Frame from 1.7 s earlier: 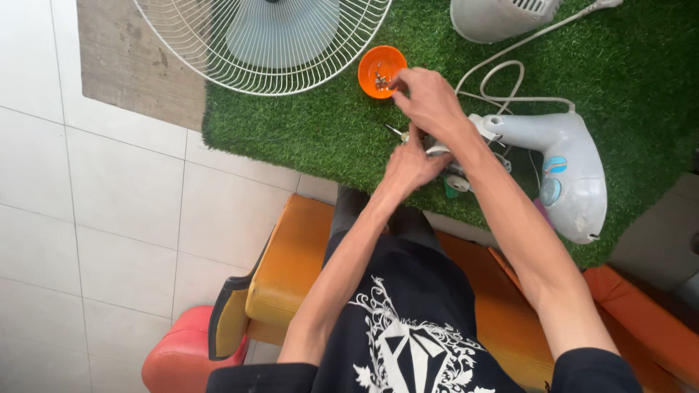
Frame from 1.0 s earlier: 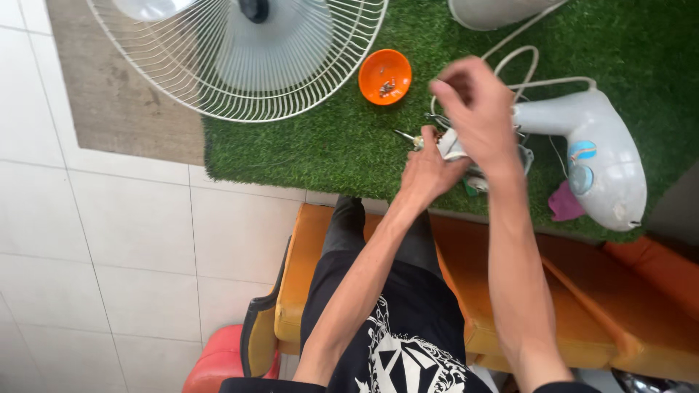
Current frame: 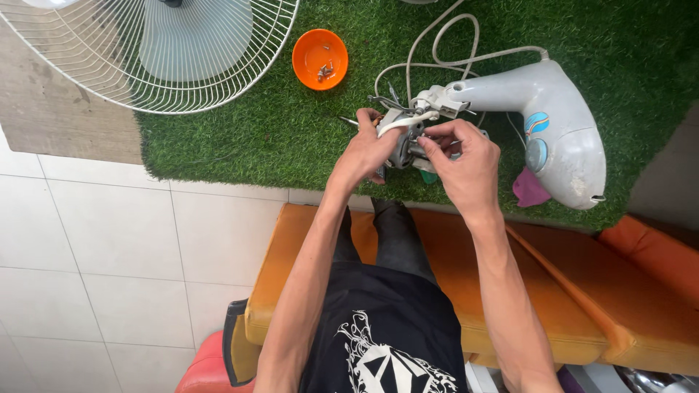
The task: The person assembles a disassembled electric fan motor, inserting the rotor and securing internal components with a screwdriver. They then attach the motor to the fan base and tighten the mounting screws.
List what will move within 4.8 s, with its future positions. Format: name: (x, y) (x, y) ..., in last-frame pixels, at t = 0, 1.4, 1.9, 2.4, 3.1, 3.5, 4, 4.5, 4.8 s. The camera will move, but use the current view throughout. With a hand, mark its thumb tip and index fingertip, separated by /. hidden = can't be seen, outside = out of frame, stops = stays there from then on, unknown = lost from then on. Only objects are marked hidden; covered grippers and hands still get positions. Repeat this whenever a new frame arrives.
metal fan motor with shaft and gearbox: (402, 138) (402, 139) (404, 135) (406, 135) (404, 131) (400, 128) (400, 124) stops
small metal screw: (419, 138) (437, 144) (439, 149) (433, 128) (435, 129) (426, 128) (421, 122) (418, 116) (413, 121)
left hand: (404, 125)/(373, 112) (413, 124)/(374, 113) (417, 135)/(377, 112) (420, 134)/(379, 115) (409, 134)/(384, 110) (403, 129)/(375, 103) (411, 128)/(374, 101) (403, 123)/(367, 102) (405, 124)/(369, 100)
right hand: (422, 141)/(430, 133) (437, 150)/(445, 145) (439, 153)/(446, 152) (436, 132)/(445, 120) (441, 136)/(447, 121) (430, 133)/(436, 125) (427, 125)/(428, 117) (425, 118)/(424, 113) (419, 124)/(417, 121)

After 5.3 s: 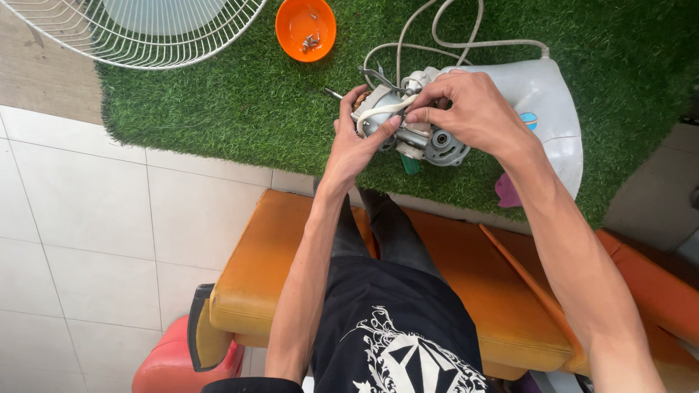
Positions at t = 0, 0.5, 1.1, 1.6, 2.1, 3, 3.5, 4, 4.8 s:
left hand: (398, 121)/(361, 87) (397, 120)/(359, 84) (391, 119)/(358, 88) (388, 112)/(358, 88) (390, 112)/(359, 88) (391, 109)/(360, 85) (393, 119)/(364, 86) stops
right hand: (412, 119)/(415, 110) (404, 124)/(410, 114) (402, 118)/(403, 111) (412, 117)/(410, 113) (406, 121)/(399, 109) (410, 121)/(406, 112) (408, 126)/(406, 113) (405, 124)/(403, 110) (408, 120)/(409, 109)

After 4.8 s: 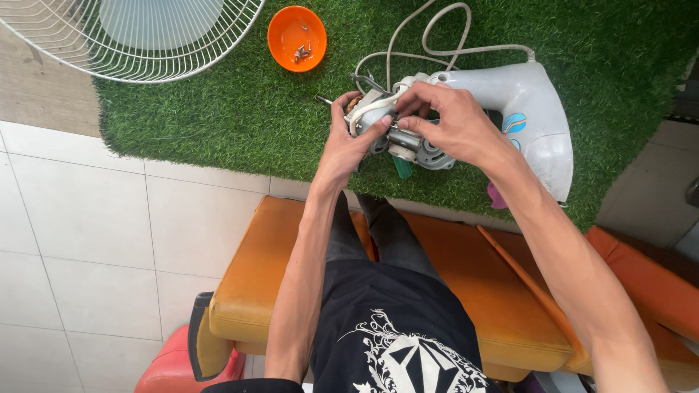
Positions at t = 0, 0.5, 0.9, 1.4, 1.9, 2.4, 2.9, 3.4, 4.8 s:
metal fan motor with shaft and gearbox: (375, 118) (376, 117) (374, 117) (376, 116) (379, 114) (388, 109) (380, 107) stops
left hand: (388, 120)/(359, 94) (388, 119)/(359, 93) (387, 119)/(358, 94) (390, 119)/(357, 92) (391, 118)/(356, 90) (401, 114)/(363, 87) stops
right hand: (402, 125)/(402, 114) (402, 123)/(410, 113) (405, 124)/(406, 115) (405, 121)/(408, 114) (411, 108)/(415, 111) (311, 33)/(315, 25) (298, 47)/(305, 35) (307, 50)/(306, 30) (307, 44)/(308, 33)

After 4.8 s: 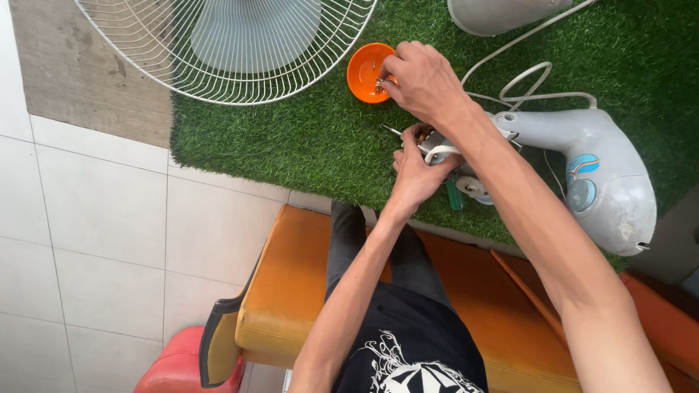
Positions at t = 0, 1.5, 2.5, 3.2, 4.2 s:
small metal screw: (379, 83) (420, 80) (473, 164) (471, 165) (472, 154)
right hand: (387, 84)/(390, 75) (422, 84)/(432, 76) (479, 172)/(485, 159) (479, 173)/(480, 159) (480, 157)/(477, 146)

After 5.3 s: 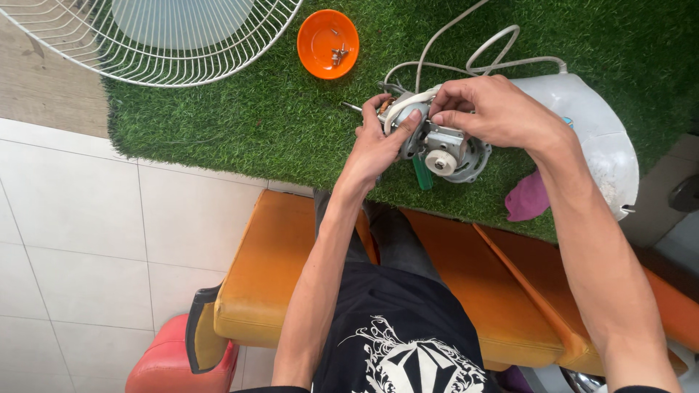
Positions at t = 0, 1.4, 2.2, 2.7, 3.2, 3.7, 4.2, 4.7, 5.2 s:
white fan base with blue dial and cord: (582, 124) (582, 133) (581, 135) (590, 136) (598, 143) (596, 134) stops
green-handled screwdriver: (422, 172) (422, 172) (422, 172) (417, 172) (429, 185) (556, 199) (527, 159) (527, 158) (532, 152)
left hand: (416, 114)/(385, 96) (455, 162)/(383, 103) (446, 156)/(382, 100) (447, 151)/(378, 99) stops
right hand: (438, 120)/(435, 113) (425, 123)/(436, 119) (470, 162)/(468, 168) (408, 189)/(428, 172) (433, 210)/(444, 204) (596, 223)/(608, 207) (565, 179)/(566, 166) (566, 171)/(560, 163) (551, 160)/(576, 145)

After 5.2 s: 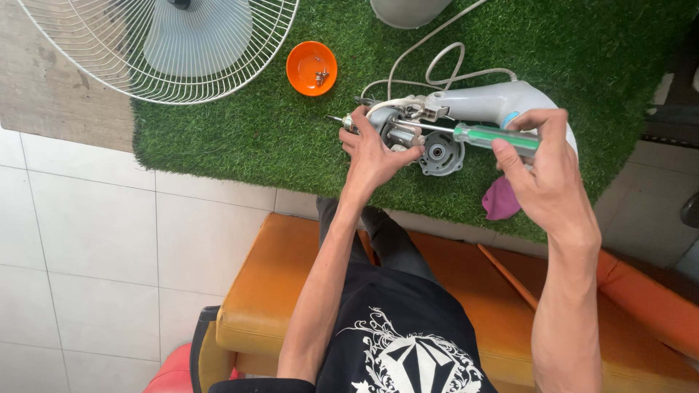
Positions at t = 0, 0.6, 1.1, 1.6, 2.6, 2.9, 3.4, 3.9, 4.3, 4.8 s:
metal fan motor with shaft and gearbox: (386, 124) (386, 124) (386, 122) (384, 129) (380, 136) (377, 134) stops
white fan base with blue dial and cord: (530, 114) (530, 114) (530, 114) (524, 107) (522, 128) (514, 127) (513, 131) (502, 138) stops
green-handled screwdriver: (481, 135) (481, 139) (482, 134) (482, 139) (460, 189) (452, 188) (453, 195) (450, 195) (452, 194) (447, 198)
small metal screw: (394, 120) (396, 120) (394, 117) (394, 127) (389, 144) hidden hidden hidden hidden hidden
left hand: (422, 149)/(363, 109) (422, 152)/(362, 109) (422, 151)/(363, 109) (421, 157)/(362, 113) (411, 170)/(362, 123) (408, 169)/(361, 127) (411, 173)/(364, 128) (369, 134)/(364, 134) (389, 162)/(357, 118) (383, 159)/(364, 132)
right hand: (495, 138)/(518, 127) (490, 153)/(513, 133) (500, 142)/(528, 120) (507, 128)/(508, 155) (457, 200)/(483, 182) (461, 198)/(469, 190) (449, 202)/(473, 187) (450, 199)/(471, 188) (452, 202)/(469, 191) (445, 209)/(468, 191)

